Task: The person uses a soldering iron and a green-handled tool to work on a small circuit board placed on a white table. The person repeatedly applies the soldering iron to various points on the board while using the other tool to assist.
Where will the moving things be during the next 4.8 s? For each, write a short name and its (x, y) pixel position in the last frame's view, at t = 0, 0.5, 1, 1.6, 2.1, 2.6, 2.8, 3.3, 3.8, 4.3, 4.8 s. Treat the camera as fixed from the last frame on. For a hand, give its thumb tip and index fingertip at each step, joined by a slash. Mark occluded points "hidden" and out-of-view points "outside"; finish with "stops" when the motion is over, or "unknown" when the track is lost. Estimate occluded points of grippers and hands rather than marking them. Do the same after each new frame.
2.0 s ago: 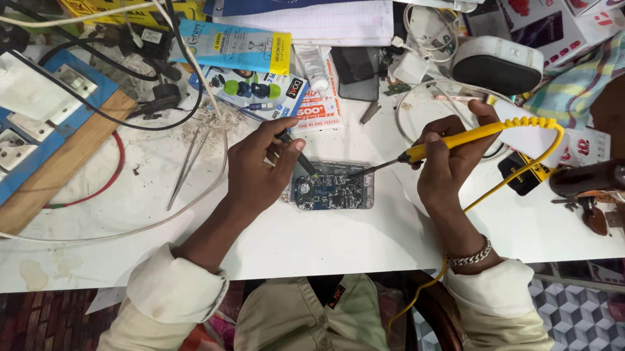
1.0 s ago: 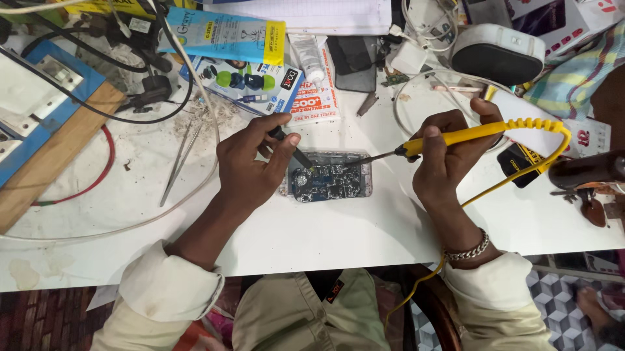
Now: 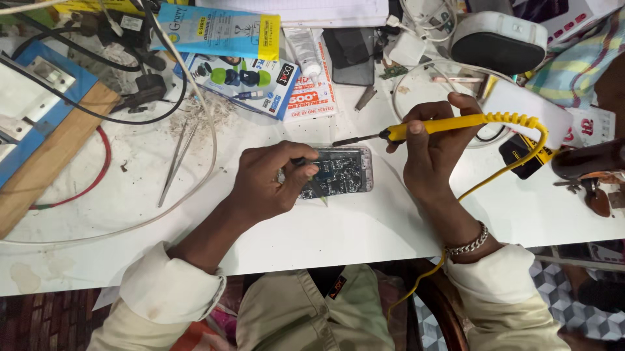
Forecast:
green-handled tool: (311, 178) (308, 175) (287, 163) (296, 175) (288, 172) (279, 163) (276, 158) (281, 165) stops
circuit board on phone frame: (331, 174) (331, 174) (331, 174) (331, 174) (331, 174) (323, 187) (323, 188) (320, 189) (314, 184) stops
left hand: (316, 170)/(311, 156) (313, 165)/(303, 155) (303, 160)/(298, 158) (305, 160)/(296, 156) (303, 165)/(296, 165) (298, 156)/(291, 152) (291, 148)/(286, 144) (283, 141)/(281, 138) stops
right hand: (415, 120)/(449, 101) (414, 121)/(444, 102) (414, 121)/(441, 101) (412, 120)/(440, 100) (413, 121)/(441, 101) (410, 121)/(437, 99) (432, 117)/(451, 95) (434, 120)/(450, 103) (433, 116)/(455, 101) (435, 112)/(455, 103) (437, 112)/(457, 105)

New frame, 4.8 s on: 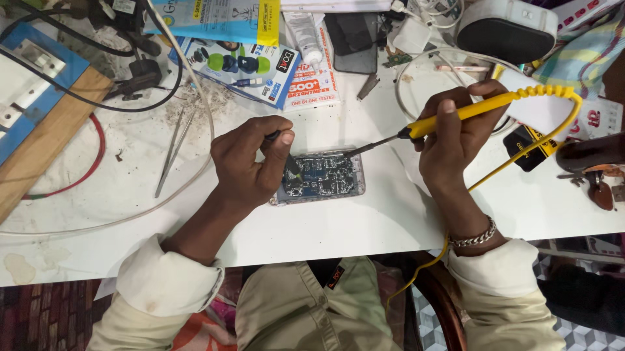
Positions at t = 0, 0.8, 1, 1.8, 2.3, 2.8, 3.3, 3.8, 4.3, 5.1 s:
yellow soldering iron: (460, 114) (464, 116) (464, 116) (458, 114) (455, 112) (462, 116) (460, 116) (455, 114) (456, 113) (442, 115)
green-handled tool: (286, 156) (285, 153) (284, 154) (284, 154) (285, 152) (257, 142) (258, 141) (256, 137) (257, 140) (274, 136)
left hand: (287, 131)/(286, 126) (287, 125)/(284, 120) (286, 126)/(285, 120) (287, 124)/(285, 118) (288, 124)/(285, 115) (262, 113)/(263, 106) (275, 117)/(275, 110) (277, 115)/(275, 106) (281, 118)/(278, 106) (293, 137)/(284, 114)
right hand: (450, 101)/(470, 94) (451, 105)/(474, 96) (450, 104)/(472, 95) (446, 101)/(467, 94) (446, 98)/(465, 93) (450, 102)/(471, 94) (446, 103)/(469, 92) (442, 101)/(463, 93) (445, 98)/(463, 92) (430, 105)/(453, 97)

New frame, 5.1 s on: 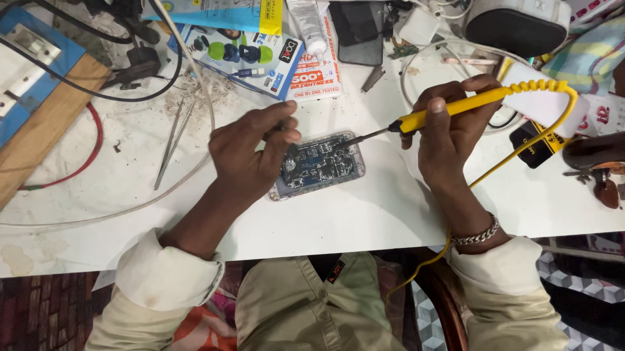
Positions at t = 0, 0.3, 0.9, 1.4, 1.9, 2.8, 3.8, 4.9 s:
yellow soldering iron: (451, 109) (448, 113) (442, 117) (441, 110) (444, 115) (447, 86) (473, 105) (469, 96)
green-handled tool: (277, 128) (288, 125) (293, 124) (305, 128) (300, 123) (292, 125) (287, 120) (299, 128)
circuit board on phone frame: (316, 165) (316, 165) (318, 167) (323, 164) (325, 160) (342, 162) (330, 155) (337, 146)
left hand: (296, 129)/(288, 105) (302, 127)/(300, 107) (312, 136)/(307, 105) (319, 154)/(317, 97) (321, 142)/(306, 88) (316, 144)/(291, 83) (312, 145)/(286, 77) (322, 152)/(299, 92)
right hand: (439, 98)/(462, 90) (431, 105)/(456, 95) (426, 114)/(452, 96) (415, 109)/(454, 83) (416, 113)/(457, 87) (443, 83)/(457, 58) (451, 99)/(496, 73) (454, 88)/(488, 62)

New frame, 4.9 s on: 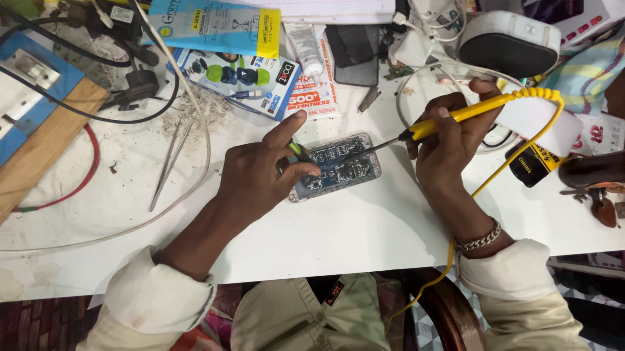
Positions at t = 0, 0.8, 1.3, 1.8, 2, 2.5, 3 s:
green-handled tool: (296, 149) (293, 146) (290, 143) (288, 140) (287, 140) (290, 148) (291, 147)
left hand: (318, 172)/(295, 115) (315, 168)/(291, 111) (313, 166)/(286, 108) (311, 163)/(282, 103) stops

